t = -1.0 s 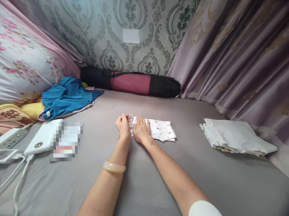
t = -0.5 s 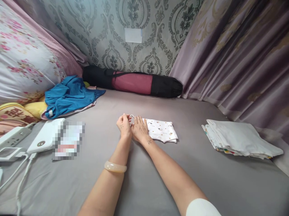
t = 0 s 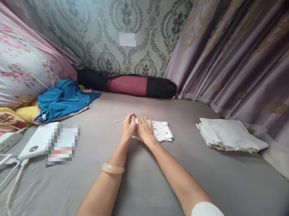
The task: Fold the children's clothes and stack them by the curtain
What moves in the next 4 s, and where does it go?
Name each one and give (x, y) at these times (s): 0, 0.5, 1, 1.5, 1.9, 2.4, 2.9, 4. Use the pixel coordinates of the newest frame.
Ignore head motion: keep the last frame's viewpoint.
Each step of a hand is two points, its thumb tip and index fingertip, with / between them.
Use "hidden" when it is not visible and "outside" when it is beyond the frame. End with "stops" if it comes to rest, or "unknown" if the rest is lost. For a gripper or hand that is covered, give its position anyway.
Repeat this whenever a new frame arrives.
left hand: (133, 117)/(136, 115) (142, 127)/(145, 123) (146, 126)/(146, 122) (147, 126)/(146, 122) (148, 128)/(147, 122) (148, 127)/(146, 122) (133, 120)/(134, 119) (135, 125)/(132, 126)
right hand: (137, 124)/(138, 118) (145, 126)/(145, 120) (149, 126)/(151, 120) (151, 126)/(153, 121) (153, 126)/(156, 121) (155, 126)/(155, 123) (171, 124)/(169, 127) (166, 128)/(168, 131)

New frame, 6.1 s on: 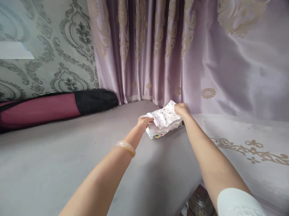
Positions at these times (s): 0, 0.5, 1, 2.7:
white patterned baby garment: (163, 116) (162, 117) (159, 119) (144, 121)
left hand: (156, 118)/(153, 120) (151, 121)/(150, 122) (115, 136)/(114, 139) (80, 153)/(86, 150)
right hand: (174, 105)/(174, 106) (173, 106)/(175, 106) (172, 110)/(173, 107) (130, 135)/(130, 129)

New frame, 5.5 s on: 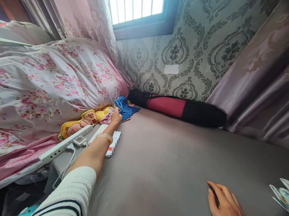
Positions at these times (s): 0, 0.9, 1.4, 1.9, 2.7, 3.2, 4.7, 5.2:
blue Pepsi T-shirt: (125, 109) (166, 141) (192, 171) (212, 183) (203, 176) (211, 182) (208, 151) (231, 143)
left hand: (120, 115)/(121, 110) (169, 135)/(171, 137) (209, 187)/(214, 185) (219, 191)/(211, 190) (202, 209)/(195, 187) (191, 175)/(195, 174) (179, 81)/(175, 80) unknown

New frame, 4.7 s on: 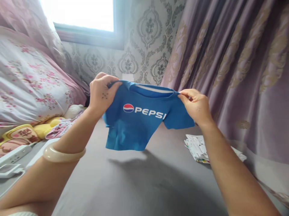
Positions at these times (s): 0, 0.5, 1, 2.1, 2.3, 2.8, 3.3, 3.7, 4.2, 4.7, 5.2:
blue Pepsi T-shirt: (138, 119) (155, 117) (148, 118) (153, 118) (150, 121) (150, 120) (149, 127) (143, 141) (143, 173) (143, 172) (142, 155)
right hand: (176, 96)/(176, 97) (184, 91)/(180, 93) (173, 95)/(171, 99) (173, 94)/(173, 95) (176, 95)/(175, 96) (180, 96)/(177, 94) (187, 102)/(183, 99) (190, 93)/(185, 93) (161, 129)/(159, 130) (157, 132)/(157, 133) (156, 126)/(155, 127)

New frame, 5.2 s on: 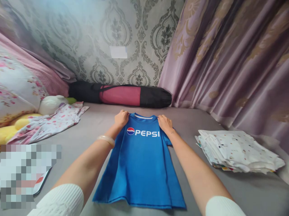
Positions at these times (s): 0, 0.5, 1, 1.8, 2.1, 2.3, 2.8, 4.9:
left hand: (129, 115)/(129, 116) (134, 118)/(128, 120) (118, 126)/(114, 125) (113, 121)/(113, 123) (112, 122)/(111, 121) (109, 124)/(105, 121) (102, 153)/(97, 154) (110, 159)/(110, 156)
right hand: (159, 119)/(158, 119) (155, 121)/(158, 121) (172, 130)/(175, 131) (174, 127)/(173, 126) (176, 128)/(177, 129) (178, 129)/(179, 129) (182, 144)/(181, 145) (179, 193)/(174, 190)

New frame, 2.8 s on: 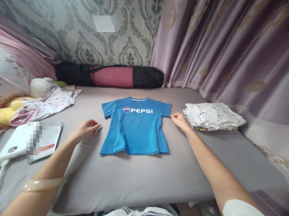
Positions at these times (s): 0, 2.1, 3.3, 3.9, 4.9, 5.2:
blue Pepsi T-shirt: (136, 126) (135, 127) (135, 126) (135, 127) (130, 128) (129, 128)
left hand: (102, 125)/(99, 127) (110, 128)/(110, 128) (171, 116)/(169, 113) (164, 110)/(166, 110) (148, 106)/(144, 100) (146, 108)/(149, 105)
right hand: (172, 116)/(171, 118) (166, 145)/(163, 145) (169, 132)/(167, 135) (165, 135)/(163, 136) (162, 134)/(158, 127) (156, 139)/(155, 128)

